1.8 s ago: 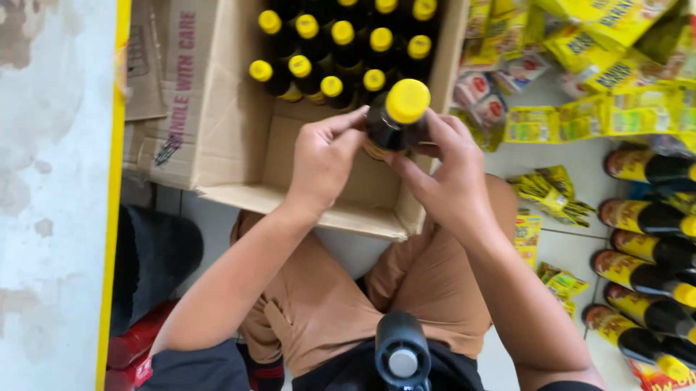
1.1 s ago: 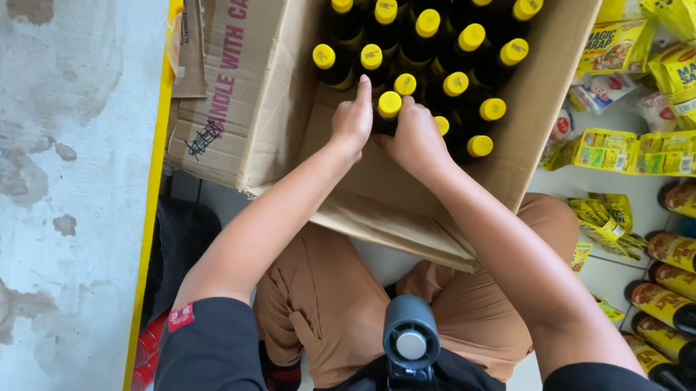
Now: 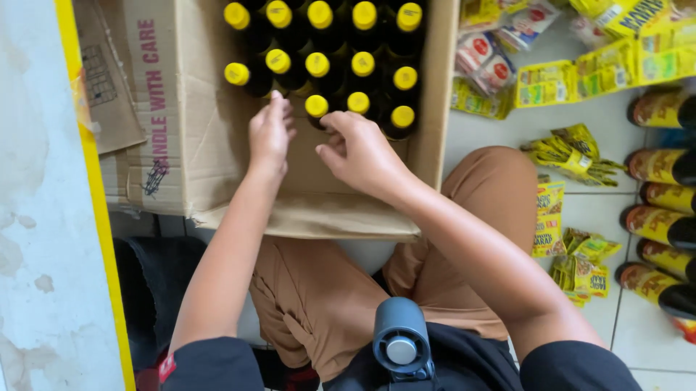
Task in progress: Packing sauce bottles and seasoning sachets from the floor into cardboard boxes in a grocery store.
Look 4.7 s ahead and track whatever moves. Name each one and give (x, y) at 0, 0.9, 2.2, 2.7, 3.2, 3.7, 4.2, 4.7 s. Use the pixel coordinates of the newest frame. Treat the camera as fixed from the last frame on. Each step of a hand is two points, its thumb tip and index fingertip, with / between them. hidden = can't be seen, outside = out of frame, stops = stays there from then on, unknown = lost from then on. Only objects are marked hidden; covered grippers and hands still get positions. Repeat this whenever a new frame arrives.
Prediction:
dark sauce bottle with yellow cap: (666, 166) (666, 166) (655, 178) (519, 169) (238, 103) (271, 106) (274, 102) (252, 108)
left hand: (274, 95)/(291, 103) (632, 176)/(633, 157) (600, 179)/(615, 149) (473, 178)/(464, 136) (203, 95)/(231, 82) (233, 57)/(277, 92) (246, 70)/(276, 95) (265, 88)/(247, 77)
right hand: (324, 149)/(329, 124) (596, 206)/(618, 196) (633, 202)/(654, 185) (492, 199)/(520, 153) (248, 132)/(253, 85) (276, 128)/(285, 97) (282, 119)/(291, 93) (333, 137)/(335, 123)

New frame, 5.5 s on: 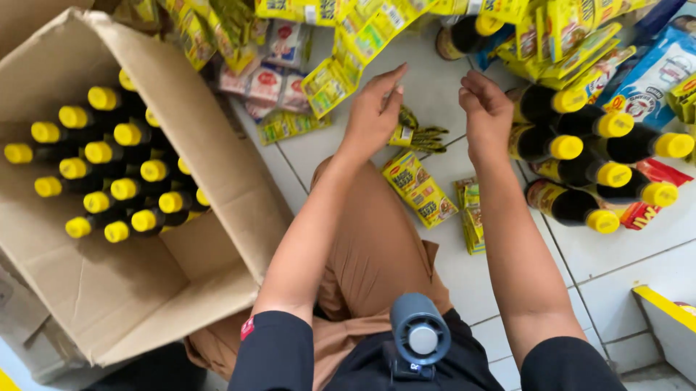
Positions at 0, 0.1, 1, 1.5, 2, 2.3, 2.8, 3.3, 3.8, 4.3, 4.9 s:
dark sauce bottle with yellow cap: (463, 36) (463, 36) (429, 70) (318, 140) (62, 269) (49, 276) (107, 245) (124, 230) (110, 241) (86, 247) (86, 247)
left hand: (402, 87)/(405, 63) (418, 76)/(422, 51) (412, 83)/(410, 57) (296, 166)/(296, 129) (55, 300)/(57, 262) (28, 290)/(47, 259) (56, 241)/(114, 219) (79, 222)/(124, 206) (83, 242)/(122, 237) (302, 200)/(306, 181) (453, 161)/(450, 136)
right hand: (466, 93)/(467, 75) (467, 81)/(473, 61) (446, 86)/(442, 62) (320, 185)/(319, 153) (109, 287)/(77, 253) (78, 290)/(48, 256) (119, 267)/(105, 241) (136, 241)/(131, 221) (86, 261)/(75, 244) (357, 181)/(356, 173) (448, 168)/(457, 137)

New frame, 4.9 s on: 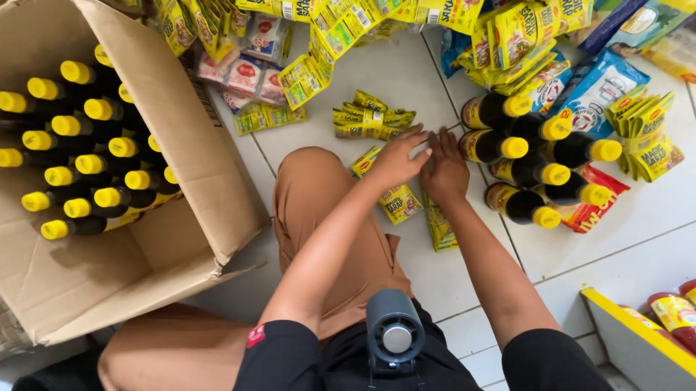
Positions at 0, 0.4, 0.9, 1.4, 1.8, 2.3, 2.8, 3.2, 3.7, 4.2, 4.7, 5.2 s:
dark sauce bottle with yellow cap: (519, 204) (519, 204) (519, 204) (519, 204) (519, 204) (519, 204) (519, 204) (519, 204) (536, 211) (559, 216) (521, 164) (3, 214)
left hand: (427, 150)/(425, 128) (393, 148)/(382, 130) (356, 112)/(347, 97) (341, 153)/(351, 131) (349, 157)/(353, 131) (415, 124)/(425, 100) (461, 130)/(460, 118) (514, 203)/(517, 196) (505, 205)/(517, 192) (520, 215)/(523, 205) (459, 193)/(469, 172) (44, 252)/(69, 208)
right hand: (424, 160)/(432, 130) (411, 160)/(433, 125) (411, 163)/(426, 126) (409, 158)/(425, 123) (450, 197)/(461, 186) (494, 271)/(524, 262) (487, 280)/(515, 274) (526, 268)/(541, 258) (533, 226)/(543, 212) (558, 232)/(560, 214) (529, 201)/(521, 169) (70, 255)/(57, 165)

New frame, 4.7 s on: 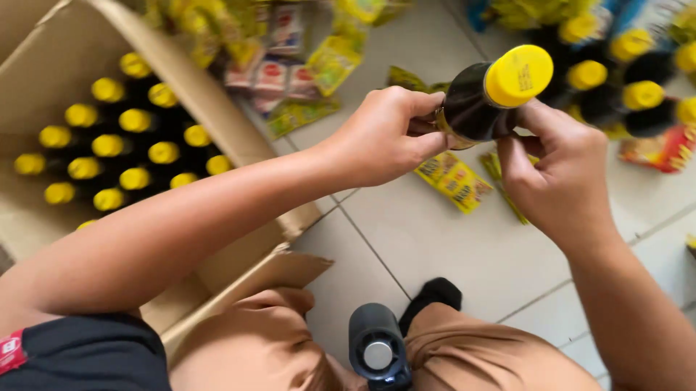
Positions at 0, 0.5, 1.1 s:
dark sauce bottle with yellow cap: (484, 101) (208, 187) (284, 189)
left hand: (447, 140)/(455, 125) (152, 229)/(165, 198) (273, 209)/(273, 189)
right hand: (507, 136)/(494, 111) (169, 227)/(157, 165) (259, 205)/(270, 184)

